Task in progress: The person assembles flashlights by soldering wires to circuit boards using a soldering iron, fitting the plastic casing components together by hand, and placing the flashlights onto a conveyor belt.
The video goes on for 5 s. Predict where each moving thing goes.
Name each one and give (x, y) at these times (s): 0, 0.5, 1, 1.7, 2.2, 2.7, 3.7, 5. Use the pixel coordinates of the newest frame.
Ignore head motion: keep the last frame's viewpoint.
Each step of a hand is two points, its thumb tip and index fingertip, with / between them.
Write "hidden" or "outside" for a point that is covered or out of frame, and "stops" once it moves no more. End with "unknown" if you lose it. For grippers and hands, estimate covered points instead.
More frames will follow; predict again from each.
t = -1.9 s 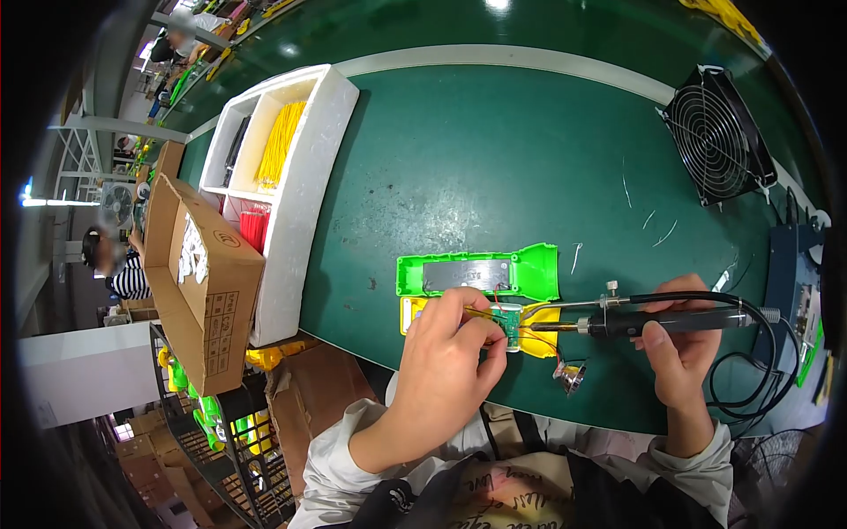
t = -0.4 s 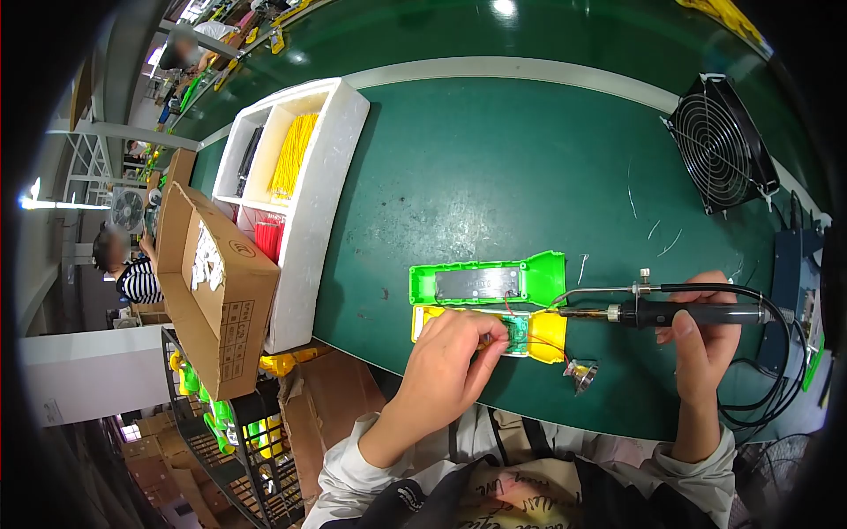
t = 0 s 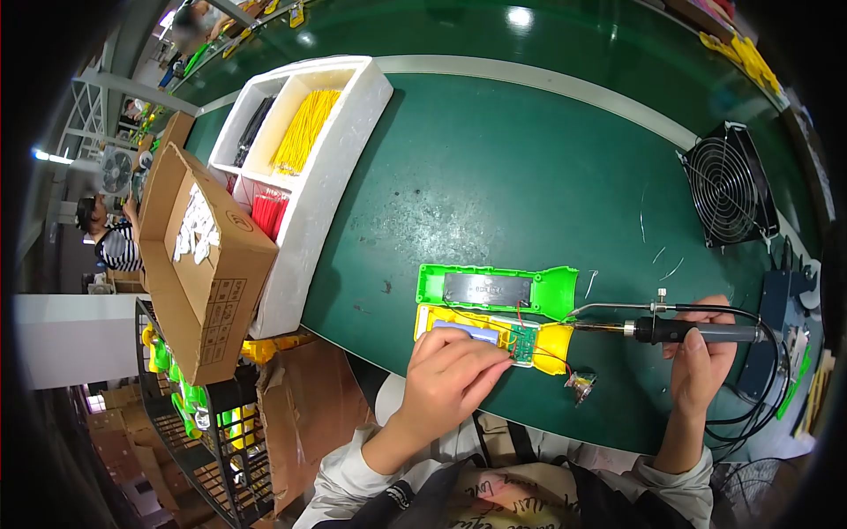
soldering iron: (672, 331) (643, 349) (627, 355) (621, 358) (622, 360) (623, 359) (620, 360) (633, 362)
right hand: (689, 333)/(692, 318) (658, 355)/(665, 331) (636, 360)/(648, 339) (629, 367)/(641, 344) (629, 371)/(642, 345) (631, 370)/(644, 345) (628, 372)/(643, 347) (639, 376)/(652, 346)

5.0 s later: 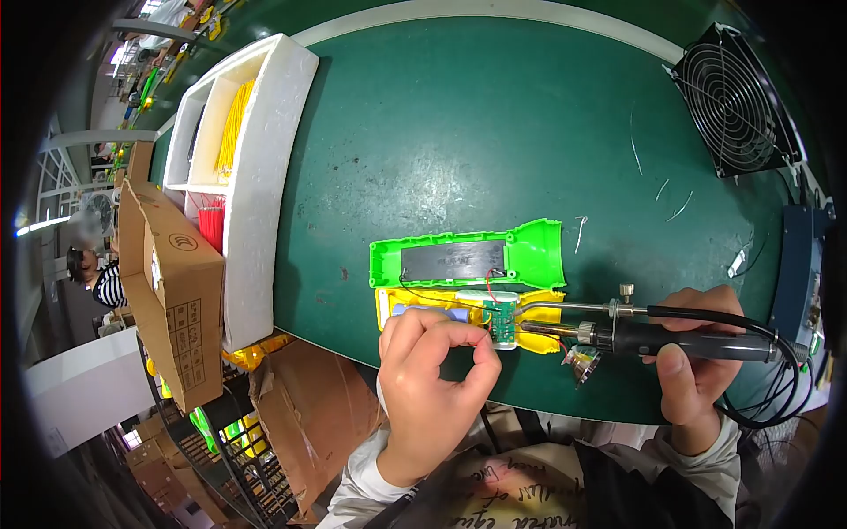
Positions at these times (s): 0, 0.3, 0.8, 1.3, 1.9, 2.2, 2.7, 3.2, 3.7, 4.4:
soldering iron: (642, 340) (631, 341) (628, 340) (626, 339) (662, 334) (677, 327) (685, 319) (688, 314) (687, 314) (746, 258)
right hand: (651, 360)/(666, 316) (638, 360)/(652, 323) (635, 356)/(647, 320) (635, 356)/(645, 320) (678, 355)/(696, 311) (700, 348)/(708, 302) (708, 337)/(713, 295) (708, 330)/(710, 292) (706, 329)/(708, 293) (772, 269)/(769, 244)

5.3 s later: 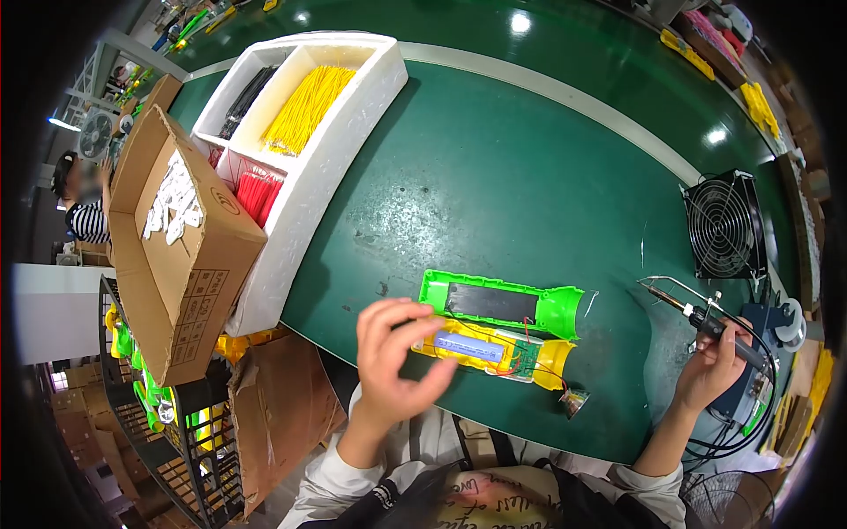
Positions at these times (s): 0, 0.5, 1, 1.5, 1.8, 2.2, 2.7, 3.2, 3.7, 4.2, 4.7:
soldering iron: (711, 327) (712, 327) (713, 331) (696, 300) (677, 271) (652, 193) (645, 194) (643, 200) (641, 197) (647, 197) hidden
green flashlight casing half: (500, 304) (503, 303) (502, 297) (506, 298) (506, 299) (508, 301) (507, 301) (508, 301) (507, 300) (525, 309) (514, 372)
yellow flashlight casing half with circuit board: (492, 352) (492, 352) (492, 352) (492, 352) (492, 352) (492, 352) (492, 352) (492, 352) (492, 352) (492, 352) (494, 370)
left hand: (450, 352)/(438, 318) (481, 303)/(484, 279) (492, 295)/(491, 282) (486, 292)/(493, 280) (482, 295)/(493, 280) (482, 296)/(492, 280) (483, 296)/(494, 281) (481, 297)/(493, 282) (481, 297)/(490, 280) (470, 319)/(500, 290) (483, 386)/(508, 330)
right hand: (730, 329)/(728, 322) (730, 330)/(730, 324) (731, 335)/(731, 326) (720, 306)/(707, 291) (697, 268)/(689, 261) (673, 190)/(648, 185) (656, 188)/(646, 187) stops

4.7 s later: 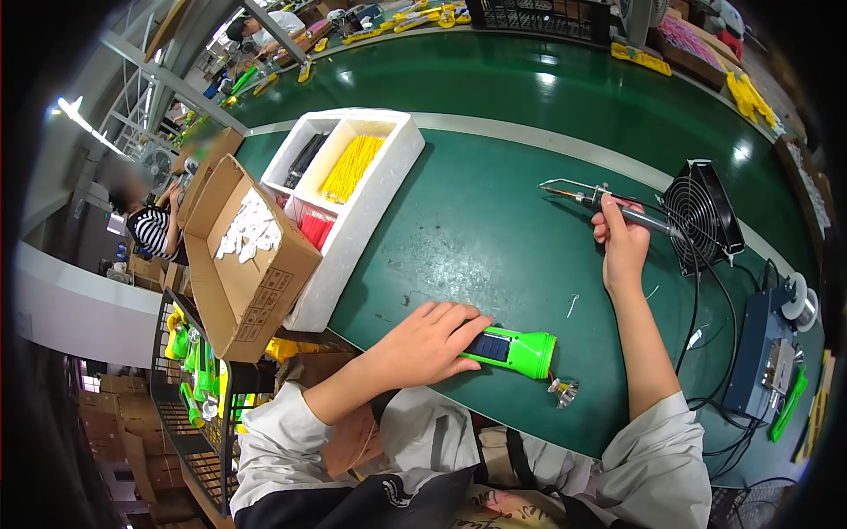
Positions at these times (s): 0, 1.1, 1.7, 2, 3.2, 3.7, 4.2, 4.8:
soldering iron: hidden (654, 207) (647, 205) (642, 205) (600, 186) (567, 193) stops
green flashlight casing half: (492, 348) (450, 79) (466, 66) (464, 66) (410, 81) stops
yellow flashlight casing half with circuit board: (488, 361) (461, 87) (475, 69) (471, 71) (415, 86) stops
green flashlight casing half: hidden hidden hidden hidden (217, 371) (177, 423) (471, 351) (452, 343)
yellow flashlight casing half with circuit board: hidden hidden hidden hidden (228, 379) (184, 419) (477, 372) (446, 354)
left hand: (475, 368)/(491, 319) (459, 104)/(432, 102) (473, 75)/(452, 72) (476, 83)/(450, 69) (235, 380)/(230, 388) (179, 426)/(195, 400) (452, 387)/(448, 320) (439, 395)/(445, 372)

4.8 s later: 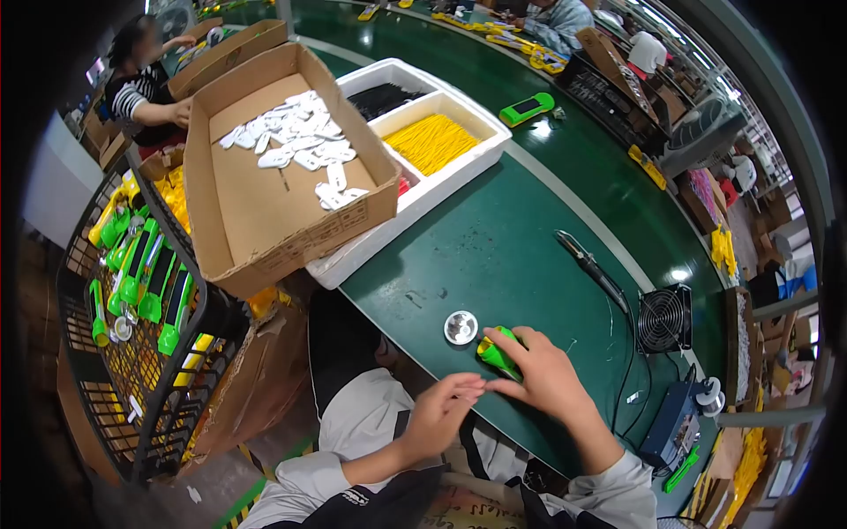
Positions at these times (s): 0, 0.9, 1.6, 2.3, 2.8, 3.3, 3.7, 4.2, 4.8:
soldering iron: (593, 268) (593, 268) (593, 268) (593, 268) (593, 268) (593, 268) (593, 268) (593, 268) (609, 281)
green flashlight casing half: (504, 349) (522, 392) (524, 344) (534, 376) (529, 367) (522, 355) (516, 324) stops
yellow flashlight casing half with circuit board: (494, 357) (511, 393) (505, 340) (499, 366) (497, 361) (497, 370) (516, 357) stops
left hand: (470, 393)/(471, 373) (491, 330)/(522, 332) (487, 347)/(500, 322) (476, 412)/(474, 393) (474, 401)/(474, 382) (500, 447)/(493, 419) (560, 442)/(559, 395) (601, 286)/(608, 279) (612, 276)/(618, 276)
right hand: (499, 382)/(503, 337) (496, 326)/(512, 342) (531, 366)/(535, 357) (519, 429)/(520, 413) (519, 426)/(519, 411) (543, 387)/(543, 367) (556, 340)/(542, 327) (611, 334)/(611, 326) (626, 314)/(610, 307)

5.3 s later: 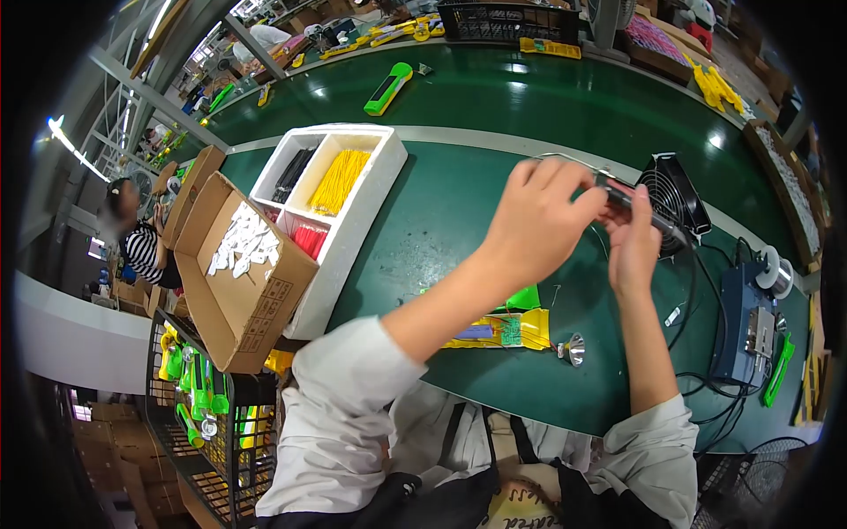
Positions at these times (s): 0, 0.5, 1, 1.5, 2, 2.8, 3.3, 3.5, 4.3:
soldering iron: (617, 194) (676, 268) (687, 283) (685, 300) (693, 299) (598, 346) stops
left hand: (581, 215)/(589, 205) (494, 337)/(496, 325) (493, 339)/(501, 329) (493, 339)/(496, 329) (489, 324)/(486, 317) stops
right hand: (645, 189)/(611, 185) (678, 260)/(669, 249) (695, 273)/(685, 261) (692, 292)/(684, 278) (701, 292)/(691, 276) (589, 336)/(606, 325) stops

